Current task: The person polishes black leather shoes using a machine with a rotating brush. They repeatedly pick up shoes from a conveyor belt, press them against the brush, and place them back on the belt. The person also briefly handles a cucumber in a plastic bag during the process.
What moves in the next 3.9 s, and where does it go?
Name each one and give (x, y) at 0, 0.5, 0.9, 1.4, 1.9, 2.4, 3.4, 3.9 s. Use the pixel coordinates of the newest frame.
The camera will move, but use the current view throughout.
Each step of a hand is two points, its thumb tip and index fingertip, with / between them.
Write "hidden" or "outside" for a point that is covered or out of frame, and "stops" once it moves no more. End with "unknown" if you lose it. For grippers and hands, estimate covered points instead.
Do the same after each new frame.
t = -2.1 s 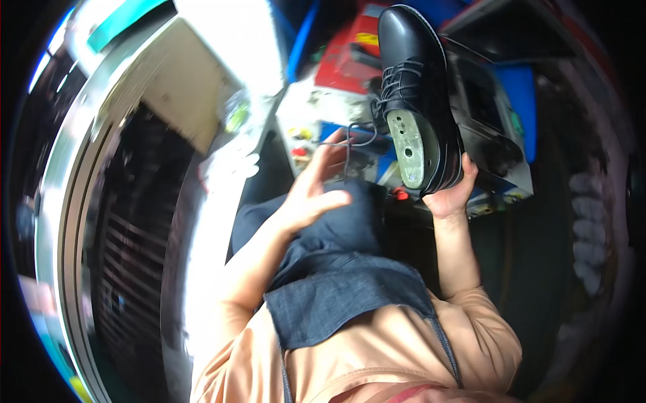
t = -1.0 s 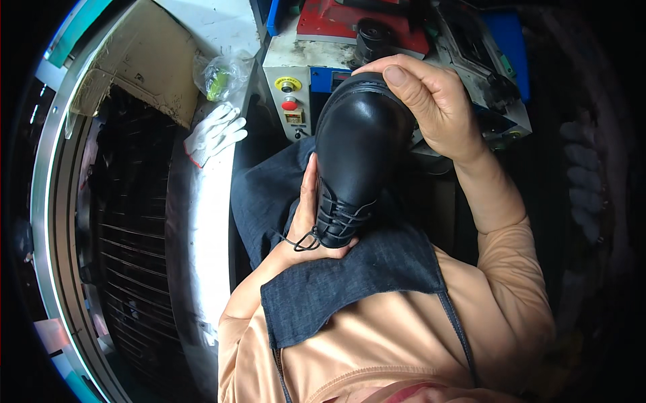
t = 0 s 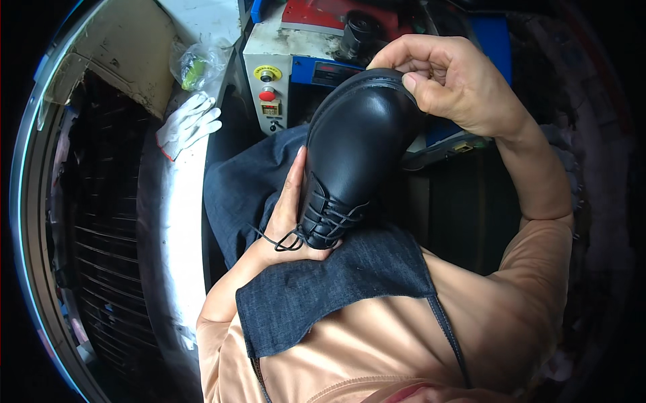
black leather shoe: (355, 153) (357, 155) (357, 156) (359, 156) (357, 153) (358, 152) (177, 188) (152, 257)
right hand: (399, 83)/(377, 76) (404, 82)/(375, 76) (415, 95)/(383, 79) (424, 95)/(385, 79) (411, 91)/(382, 78) (413, 89)/(382, 82) (351, 124)/(342, 127) (290, 165)/(280, 154)

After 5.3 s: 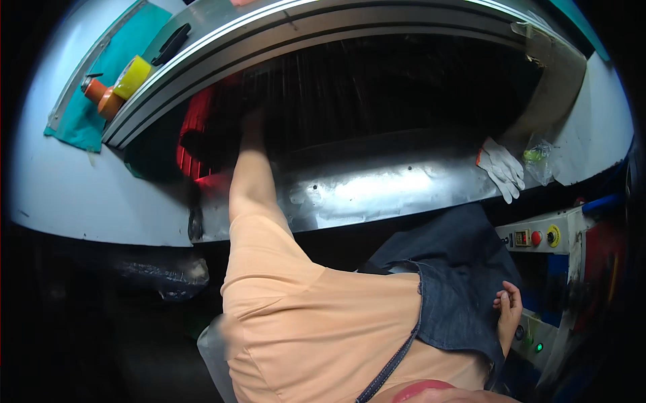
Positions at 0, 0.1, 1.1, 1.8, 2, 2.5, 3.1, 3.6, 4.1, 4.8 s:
black leather shoe: hidden hidden hidden (611, 265) (611, 265) (611, 265) (613, 274) (592, 249) (544, 243) (548, 289)
left hand: (265, 102)/(260, 101) (280, 106)/(270, 102) (390, 139)/(388, 137) (371, 136)/(380, 129) (370, 135)/(378, 127) (378, 133)/(379, 125) (379, 134)/(378, 129) (554, 262)/(561, 229) (523, 226)/(527, 226) (530, 280)/(529, 268)
right hand: (504, 292)/(504, 283) (501, 297)/(501, 287) (502, 297)/(504, 293) (503, 298)/(504, 297) (503, 298)/(505, 297) (601, 289)/(607, 285) (614, 277)/(616, 281) (580, 316)/(585, 286) (534, 317)/(554, 267) (516, 357)/(546, 317)

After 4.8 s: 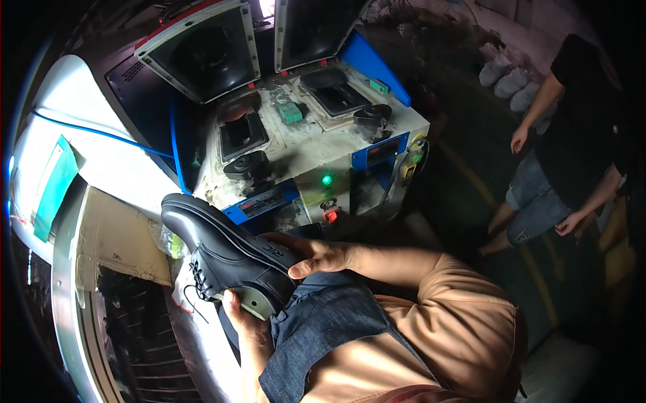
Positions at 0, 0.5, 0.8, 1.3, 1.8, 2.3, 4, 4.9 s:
black leather shoe: (232, 257) (236, 254) (243, 235) (365, 131) hidden hidden hidden hidden
black leather shoe: hidden hidden hidden hidden hidden hidden (324, 167) (333, 91)
left hand: (226, 292)/(235, 271) (231, 289)/(236, 269) (256, 278)/(251, 257) (293, 270)/(280, 233) (213, 329)/(209, 324) outside (277, 201)/(283, 164) (205, 323)/(194, 321)
right hand: (292, 276)/(261, 238) (298, 275)/(266, 234) (309, 252)/(279, 230) (413, 155)/(367, 138) (401, 123)/(357, 117) (273, 224)/(270, 232) (405, 163)/(370, 160) (338, 99)/(330, 78)

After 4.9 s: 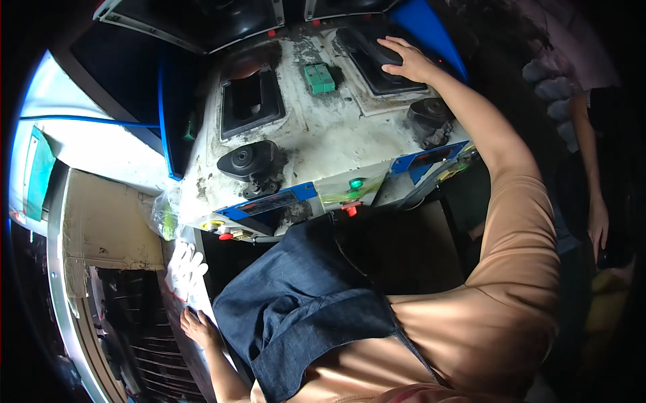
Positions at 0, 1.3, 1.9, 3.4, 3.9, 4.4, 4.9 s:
right hand: (385, 69)/(379, 40) (384, 57)/(383, 34) (383, 65)/(381, 39) (390, 153)/(396, 147) (394, 160)/(400, 153) stops

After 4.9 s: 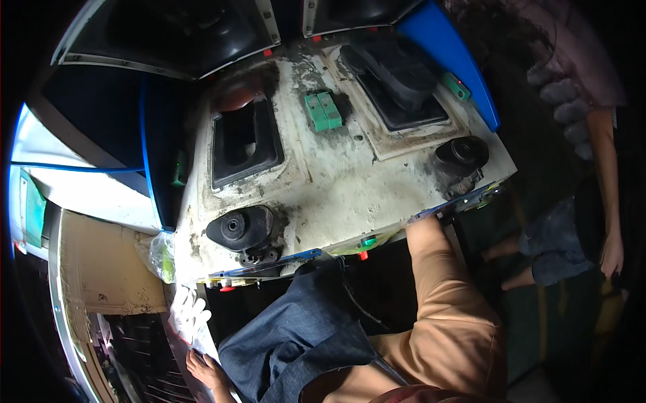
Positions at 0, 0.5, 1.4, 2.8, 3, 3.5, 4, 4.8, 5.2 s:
left hand: (203, 353)/(193, 351) (200, 350)/(195, 349) (364, 244)/(369, 236) outside unknown
right hand: (401, 190)/(407, 183) (407, 216)/(414, 205) (472, 196)/(473, 196) (314, 350)/(303, 341) (311, 350)/(303, 343) (293, 308)/(286, 306) (265, 306)/(267, 300) (269, 307)/(272, 301) (270, 311)/(272, 307)

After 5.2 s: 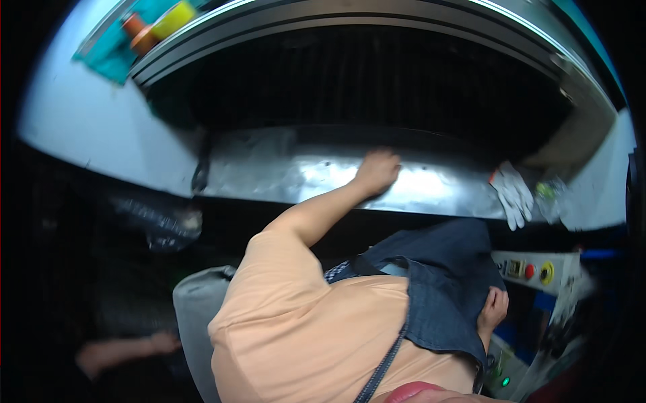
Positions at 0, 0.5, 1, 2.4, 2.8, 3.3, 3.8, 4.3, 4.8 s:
black leather shoe: hidden hidden hidden hidden hidden hidden (510, 236) (525, 345) (581, 357)
left hand: (399, 169)/(394, 165) (395, 166)/(388, 163) (426, 185)/(423, 171) (360, 106)/(352, 104) (364, 51)/(356, 52) (337, 60)/(343, 63) (479, 238)/(508, 209) (508, 328)/(531, 366) (499, 210)/(515, 194)
right hand: (494, 291)/(492, 290) (488, 305)/(488, 307) (486, 306)/(487, 310) (494, 306)/(493, 305) (491, 314)/(491, 315) (499, 313)/(495, 311) (552, 300)/(523, 257) (497, 396)/(517, 350) (560, 389)/(570, 373)

